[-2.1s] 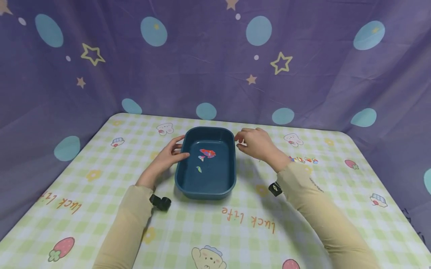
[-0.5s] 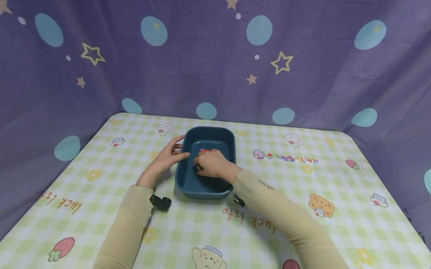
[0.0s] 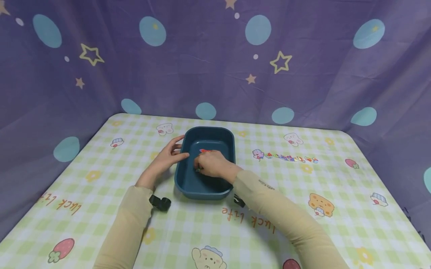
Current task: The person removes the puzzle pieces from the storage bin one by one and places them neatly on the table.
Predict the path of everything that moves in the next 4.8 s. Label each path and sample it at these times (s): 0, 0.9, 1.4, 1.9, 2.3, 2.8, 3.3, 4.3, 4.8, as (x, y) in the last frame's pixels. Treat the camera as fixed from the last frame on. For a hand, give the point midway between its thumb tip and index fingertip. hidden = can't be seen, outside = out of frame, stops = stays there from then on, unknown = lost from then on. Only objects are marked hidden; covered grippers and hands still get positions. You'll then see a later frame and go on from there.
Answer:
small green puzzle piece: (198, 170) (209, 175) (207, 175) (207, 177) (215, 170) (227, 160) (239, 149) (288, 155) (304, 156)
right hand: (193, 171) (200, 170) (202, 173) (203, 177) (202, 174) (210, 162) (234, 151) (283, 155) (299, 156)

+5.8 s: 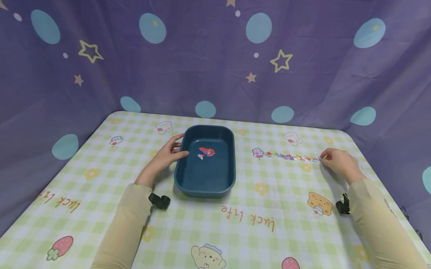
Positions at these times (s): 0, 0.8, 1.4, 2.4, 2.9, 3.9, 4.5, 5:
right hand: (316, 158) (311, 155) (276, 147) (223, 146) (202, 155) (196, 161) (200, 163) (201, 162)

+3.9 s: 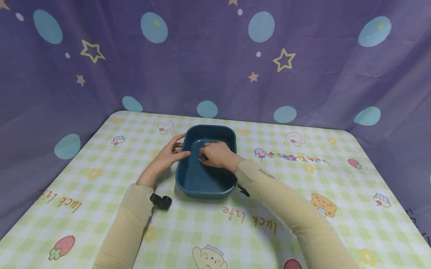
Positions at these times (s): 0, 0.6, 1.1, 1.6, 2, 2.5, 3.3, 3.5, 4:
small pink and lilac puzzle piece: (201, 158) (203, 162) (205, 160) (213, 153) (228, 148) (253, 147) (289, 152) (299, 154) (314, 158)
right hand: (197, 161) (201, 163) (202, 162) (207, 156) (222, 150) (248, 149) (283, 154) (291, 156) (307, 159)

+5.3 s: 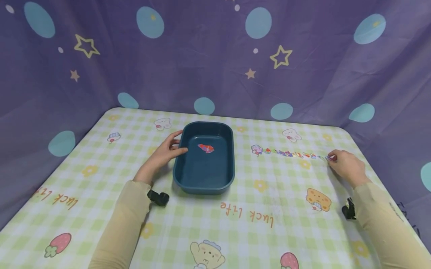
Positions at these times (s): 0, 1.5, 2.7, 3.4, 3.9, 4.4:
right hand: (323, 159) (254, 149) (204, 149) (203, 151) stops

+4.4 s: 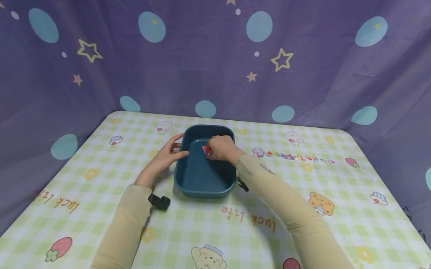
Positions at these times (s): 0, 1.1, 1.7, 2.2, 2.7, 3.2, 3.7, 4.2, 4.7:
large red puzzle piece: (207, 151) (223, 145) (247, 144) (270, 144) (298, 145) (316, 148) (333, 152) (341, 159) (341, 161)
right hand: (205, 156) (221, 149) (244, 147) (264, 147) (291, 148) (311, 151) (326, 155) (334, 162) (335, 164)

